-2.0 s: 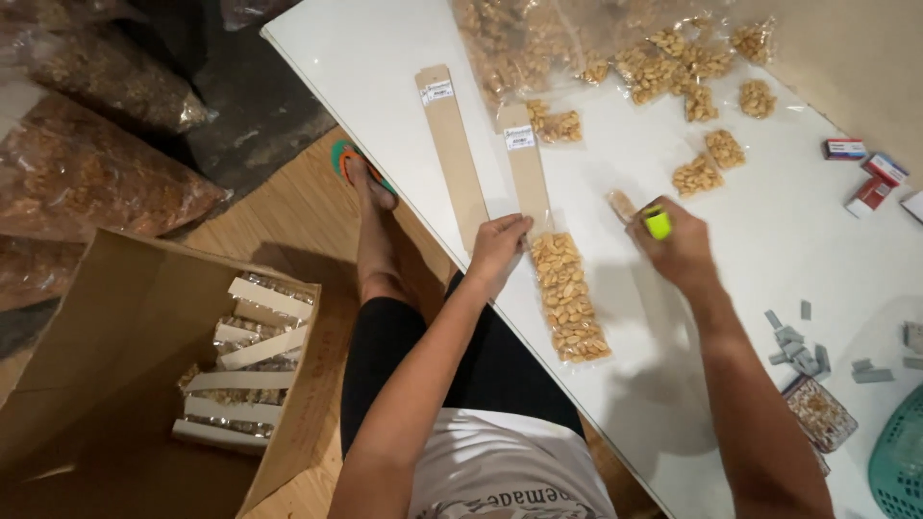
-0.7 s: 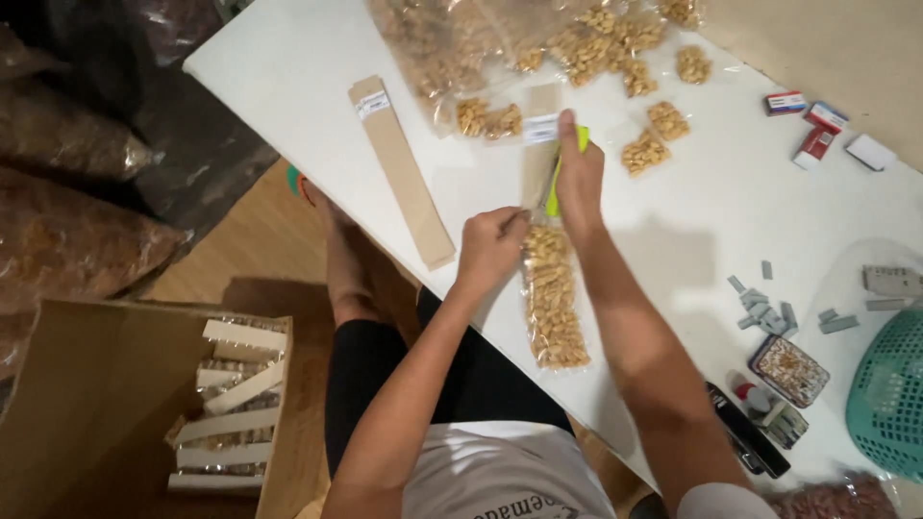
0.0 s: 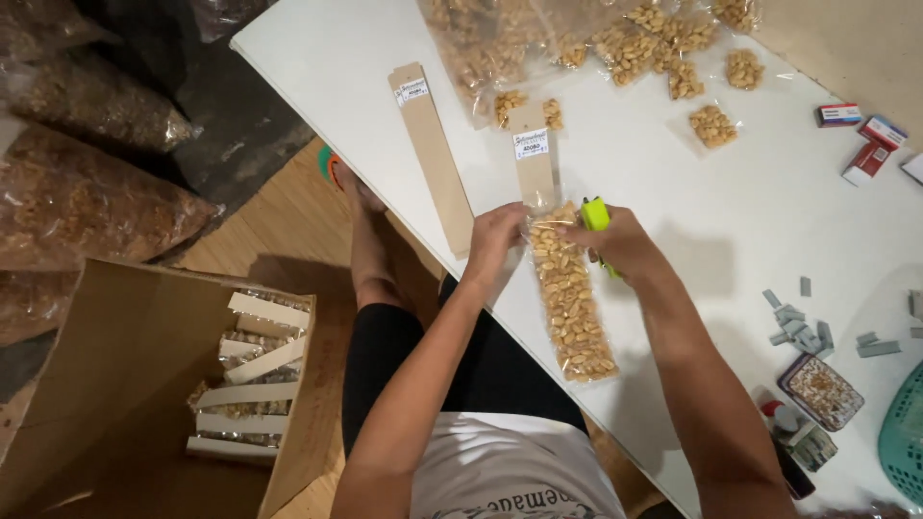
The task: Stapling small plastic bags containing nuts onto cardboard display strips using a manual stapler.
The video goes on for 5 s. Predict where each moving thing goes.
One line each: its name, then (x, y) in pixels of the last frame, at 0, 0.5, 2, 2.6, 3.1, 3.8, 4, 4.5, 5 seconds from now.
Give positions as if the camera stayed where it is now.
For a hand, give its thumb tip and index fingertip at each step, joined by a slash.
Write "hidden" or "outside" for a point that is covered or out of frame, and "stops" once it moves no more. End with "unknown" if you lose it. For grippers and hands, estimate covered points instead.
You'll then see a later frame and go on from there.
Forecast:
lime green stapler: (598, 231) (609, 168) (613, 171) (559, 157) (601, 137) (598, 213) (597, 218) (587, 159) (582, 176)
cardboard display strip filled with nut packets: (557, 245) (574, 248) (565, 257) (562, 264) (548, 277) (559, 278) (561, 278) (565, 282) (571, 298)
small nut packet: (554, 231) (573, 240) (563, 262) hidden hidden hidden hidden hidden hidden
small nut packet: (711, 125) (711, 125) (558, 232) (551, 237) (528, 239) hidden hidden hidden hidden
small nut packet: (552, 114) (552, 114) (552, 114) (552, 114) (561, 148) (541, 212) (542, 215) (548, 224) (553, 247)
left hand: (528, 206)/(536, 208) (550, 212)/(563, 213) (535, 206)/(543, 207) (522, 216)/(531, 217) (500, 212)/(509, 221) (498, 181)/(525, 209) (524, 200)/(535, 203) (528, 213)/(545, 212) (543, 241)/(546, 232)
right hand: (555, 233)/(576, 232) (631, 109)/(599, 148) (603, 138)/(594, 150) (557, 101)/(552, 137) (578, 163)/(587, 157) (564, 220)/(572, 210) (561, 223)/(571, 217) (610, 106)/(581, 143) (569, 120)/(573, 153)

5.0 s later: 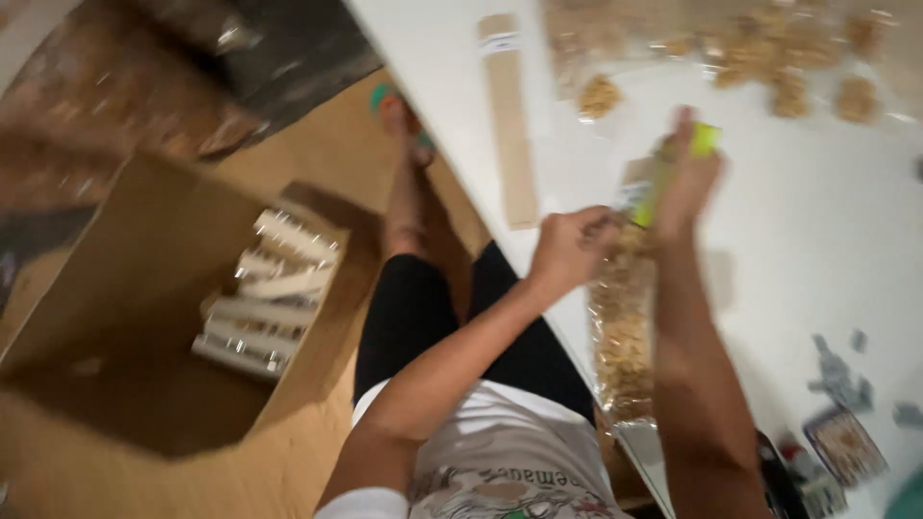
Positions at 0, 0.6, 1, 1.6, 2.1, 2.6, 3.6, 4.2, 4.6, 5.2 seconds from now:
lime green stapler: (669, 173) (734, 250) (654, 70) outside (669, 128) (625, 214) (689, 198) (671, 195) (708, 250) (633, 279)
cardboard display strip filled with nut packets: (626, 296) (224, 295) (263, 257) hidden hidden hidden hidden hidden hidden hidden
labelled cardboard strip: (511, 121) (511, 121) (511, 121) (511, 121) (517, 121) (483, 90) (621, 80) (682, 112) (558, 133) (574, 102)
small nut packet: hidden hidden hidden hidden (602, 222) (603, 229) (595, 236) (581, 250) (574, 257) hidden
small nut packet: hidden hidden hidden hidden (680, 245) (680, 245) (680, 245) (680, 245) (656, 246) (588, 238)
bunch of small nut packets: hidden hidden hidden outside (668, 90) (715, 153) stops
large clear plastic bag of nut packets: (620, 26) (620, 26) (620, 26) outside (620, 20) stops
left hand: (617, 230)/(622, 222) (199, 305)/(209, 326) (431, 216)/(431, 186) (531, 188)/(492, 165) (506, 170)/(501, 177) (491, 191)/(490, 178) (587, 205)/(590, 197) (618, 229)/(618, 235) (566, 224)/(562, 218) (576, 209)/(576, 213)
right hand: (676, 110)/(666, 147) (726, 215)/(724, 212) (642, 80)/(659, 36) (553, 21)/outside (676, 153)/(648, 113) (617, 213)/(626, 200) (683, 158)/(683, 159) (701, 135)/(670, 138) (674, 253)/(687, 259) (609, 261)/(608, 257)

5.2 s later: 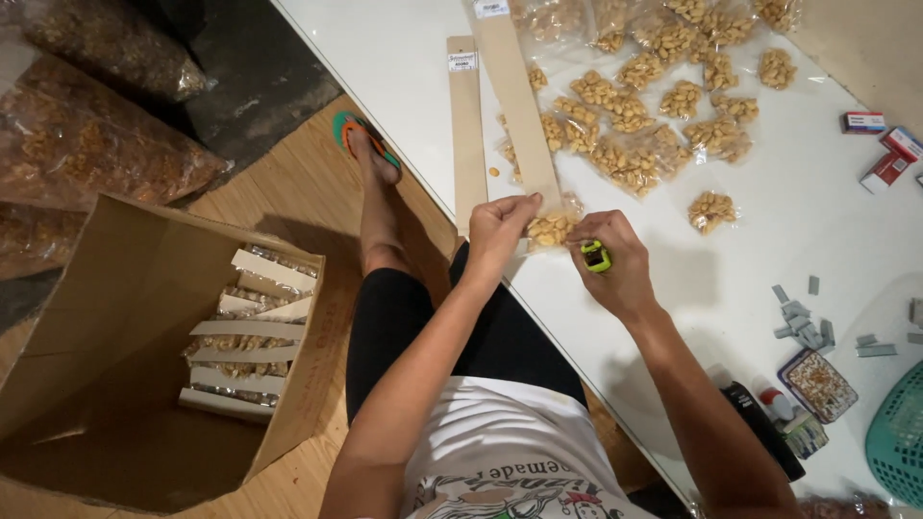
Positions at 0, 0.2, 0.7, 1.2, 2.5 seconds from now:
lime green stapler: (594, 255) (598, 252) (613, 172) (726, 179) (621, 185)
labelled cardboard strip: (516, 101) (515, 96) (608, 99) (529, 129) (619, 113)
small nut packet: (551, 226) (553, 224) (577, 237) (559, 261) (579, 276)
small nut packet: (711, 212) (711, 212) (711, 212) (697, 214) (589, 253)
left hand: (534, 200)/(536, 204) (532, 197)/(536, 197) (569, 218)/(572, 209) (540, 229)/(541, 218) (577, 228)/(588, 232)
right hand: (570, 242)/(567, 238) (580, 248)/(577, 234) (641, 107)/(618, 129) (705, 184)/(719, 183) (641, 129)/(628, 145)

